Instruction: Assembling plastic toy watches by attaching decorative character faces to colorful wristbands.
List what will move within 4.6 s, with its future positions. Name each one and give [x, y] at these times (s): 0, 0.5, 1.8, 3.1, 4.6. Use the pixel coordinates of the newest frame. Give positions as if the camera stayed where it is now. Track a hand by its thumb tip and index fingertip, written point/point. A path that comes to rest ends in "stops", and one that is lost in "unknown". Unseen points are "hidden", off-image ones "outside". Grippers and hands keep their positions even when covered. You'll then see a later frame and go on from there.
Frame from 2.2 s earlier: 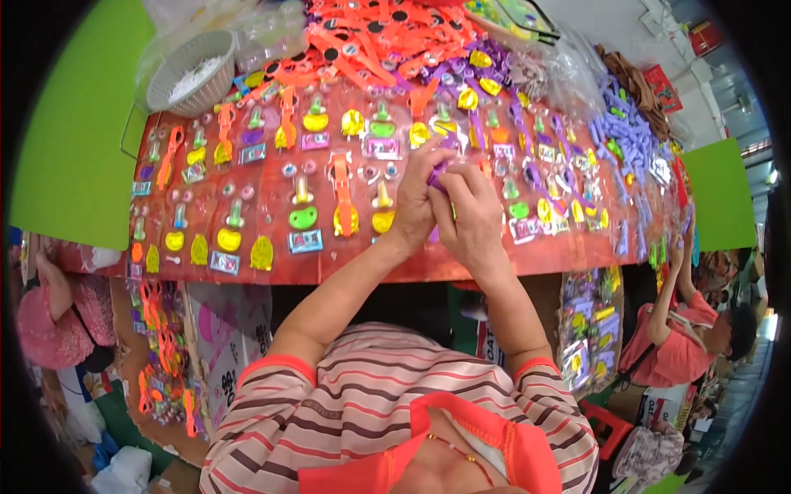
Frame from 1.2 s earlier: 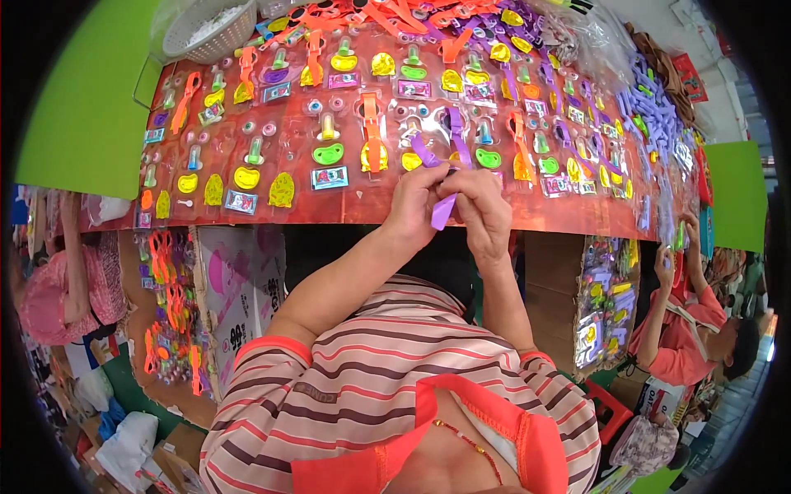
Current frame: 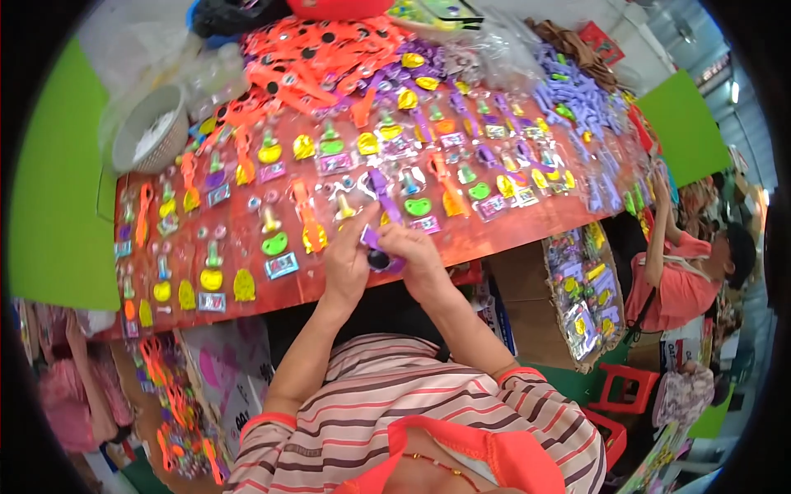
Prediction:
purple toy watch: [379, 257] [401, 223] [535, 118] [537, 114] hidden
left hand: [361, 239]/[374, 206] [396, 232]/[407, 204] [528, 111]/[531, 103] [531, 119]/[530, 107] [388, 81]/[399, 85]
right hand: [384, 239]/[381, 242] [410, 219]/[406, 214] [541, 131]/[542, 117] [541, 125]/[537, 118] [412, 58]/[413, 54]

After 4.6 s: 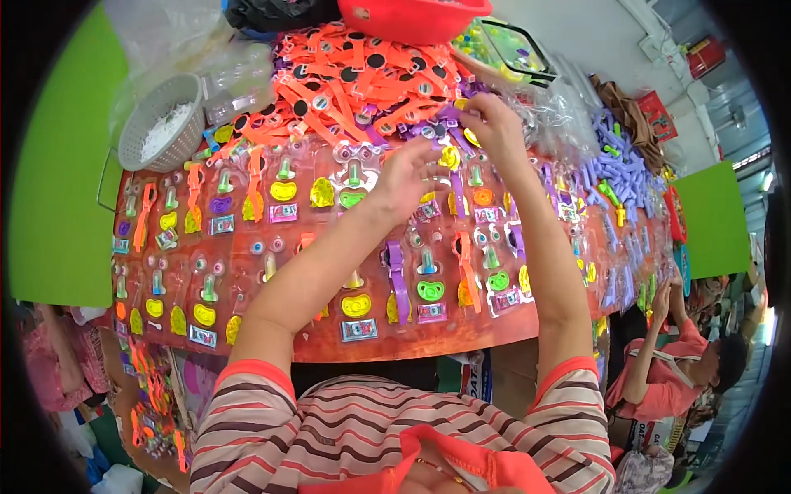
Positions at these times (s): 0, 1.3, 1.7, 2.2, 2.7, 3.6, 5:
purple toy watch: [452, 121] [450, 348] [450, 338] [418, 381] [417, 387] [430, 356] [479, 316]
left hand: [428, 142]/[438, 146] [415, 328]/[428, 309] [413, 314]/[433, 303] [400, 309]/[432, 310] [407, 320]/[445, 321] [363, 300]/[393, 290] [459, 341]/[473, 334]
right hand: [461, 117]/[464, 112] [494, 344]/[494, 341] [481, 332]/[475, 322] [446, 358]/[434, 365] [433, 362]/[422, 370] [458, 336]/[445, 338] [485, 327]/[478, 316]

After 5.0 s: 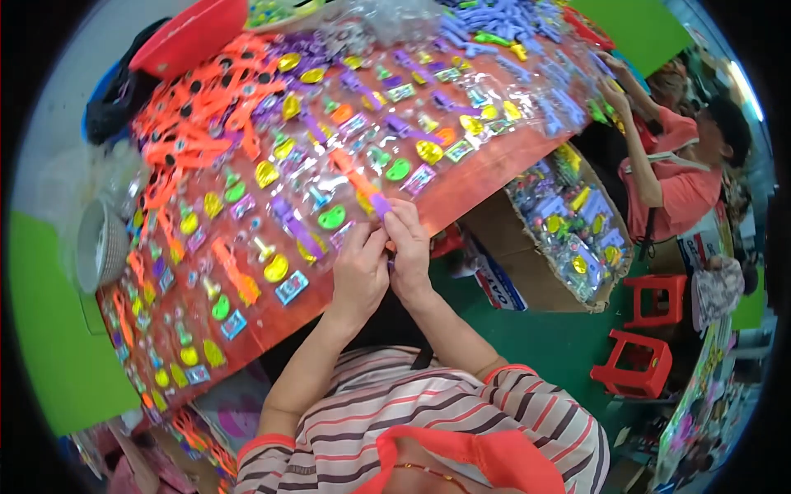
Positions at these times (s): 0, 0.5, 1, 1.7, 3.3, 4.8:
purple toy watch: [382, 209] [467, 159] [500, 73] [499, 93] hidden hidden
orange toy watch: hidden hidden hidden hidden [267, 53] [287, 276]
left hand: [381, 245]/[390, 229] [448, 149]/[459, 143] [474, 70]/[483, 59] [488, 101]/[491, 88] [260, 193]/[266, 172] [262, 263]/[265, 239]
right hand: [392, 215]/[380, 209] [522, 164]/[513, 168] [519, 78]/[511, 82] [509, 106]/[510, 106] [268, 45]/[267, 49] [274, 257]/[277, 269]

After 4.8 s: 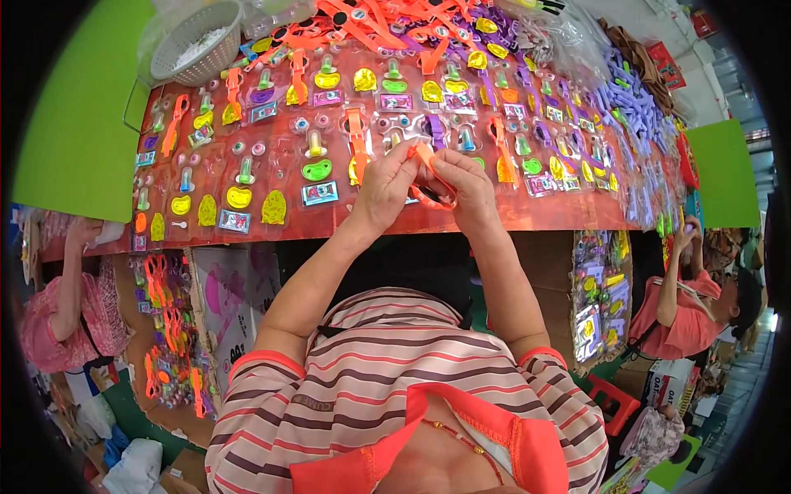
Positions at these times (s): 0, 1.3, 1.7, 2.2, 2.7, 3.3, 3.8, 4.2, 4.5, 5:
orange toy watch: [430, 183] [369, 173] [295, 196] [280, 175] [282, 162] [279, 181] stops
orange toy watch: hidden hidden hidden hidden hidden [288, 39] [267, 86] [310, 154] [348, 162] [336, 190]
left hand: [415, 157]/[425, 140] [360, 166]/[370, 142] [292, 184]/[302, 154] [297, 206]/[269, 162] [311, 214]/[296, 186] [316, 221]/[297, 186] [268, 125]/[273, 107] [303, 132]/[310, 112] [321, 146]/[335, 137] [315, 166]/[325, 134]
right hand: [436, 159]/[429, 171] [397, 133]/[391, 130] [333, 233]/[325, 219] [297, 158]/[304, 147] [291, 150]/[293, 139] [302, 44]/[311, 38] [295, 85]/[295, 90] [334, 184]/[313, 164] [374, 141]/[362, 145] [339, 172]/[357, 195]

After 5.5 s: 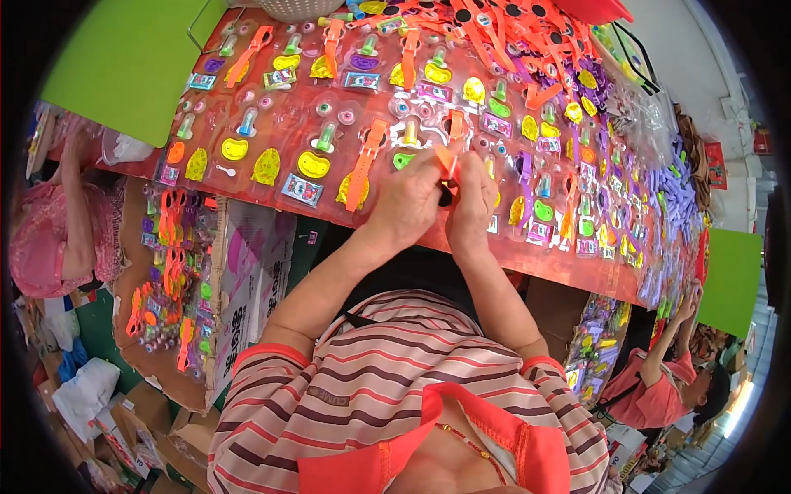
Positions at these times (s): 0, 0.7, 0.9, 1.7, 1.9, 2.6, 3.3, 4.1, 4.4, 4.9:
orange toy watch: [446, 184] [447, 166] [422, 131] [334, 183] [299, 123] [293, 127] [288, 140] stops
orange toy watch: hidden hidden hidden hidden hidden hidden hidden outside [405, 31] [420, 101]
left hand: [442, 179]/[458, 152] [439, 175]/[453, 176] [437, 167]/[444, 162] [336, 156]/[342, 108] [305, 167]/[288, 111] [289, 168]/[282, 150] [295, 167]/[286, 149] [345, 126]/[338, 92] [410, 41]/[412, 32] [410, 92]/[427, 88]
right hand: [460, 164]/[449, 178] [484, 129]/[470, 130] [429, 140]/[424, 130] [350, 160]/[341, 137] [309, 118]/[314, 106] [308, 115]/[309, 104] [417, 21]/[419, 19] [431, 9]/[433, 6] [428, 66]/[428, 55] [462, 141]/[469, 111]

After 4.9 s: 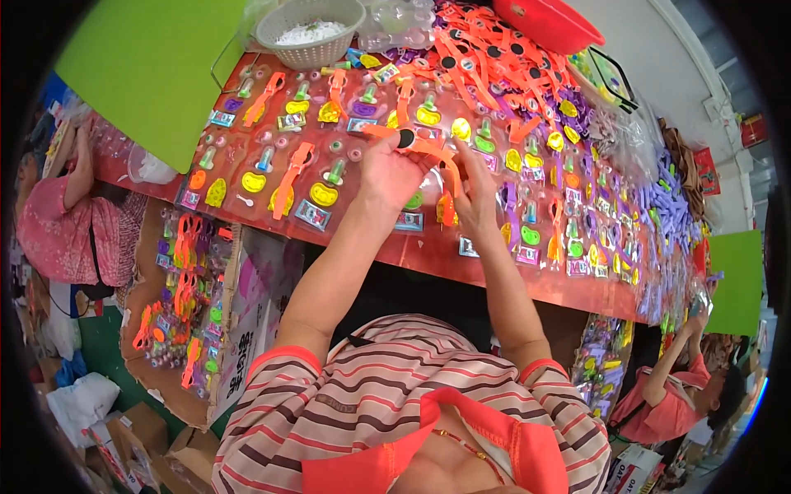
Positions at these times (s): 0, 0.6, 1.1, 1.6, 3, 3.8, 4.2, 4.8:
orange toy watch: [405, 138] [434, 184] [443, 199] [447, 202] [453, 190] [447, 195] [397, 184] [279, 169]
left hand: [397, 131]/[411, 126] [425, 147]/[433, 146] [425, 166]/[440, 158] [424, 170]/[430, 147] [455, 219]/[476, 184] [445, 209]/[461, 175] [382, 178]/[385, 156] [281, 198]/[265, 144]
right hand: [444, 172]/[448, 144] [453, 163]/[442, 162] [446, 173]/[451, 190] [451, 170]/[445, 183] [462, 176]/[454, 166] [469, 155]/[460, 154] [434, 190]/[432, 197] [276, 151]/[277, 143]

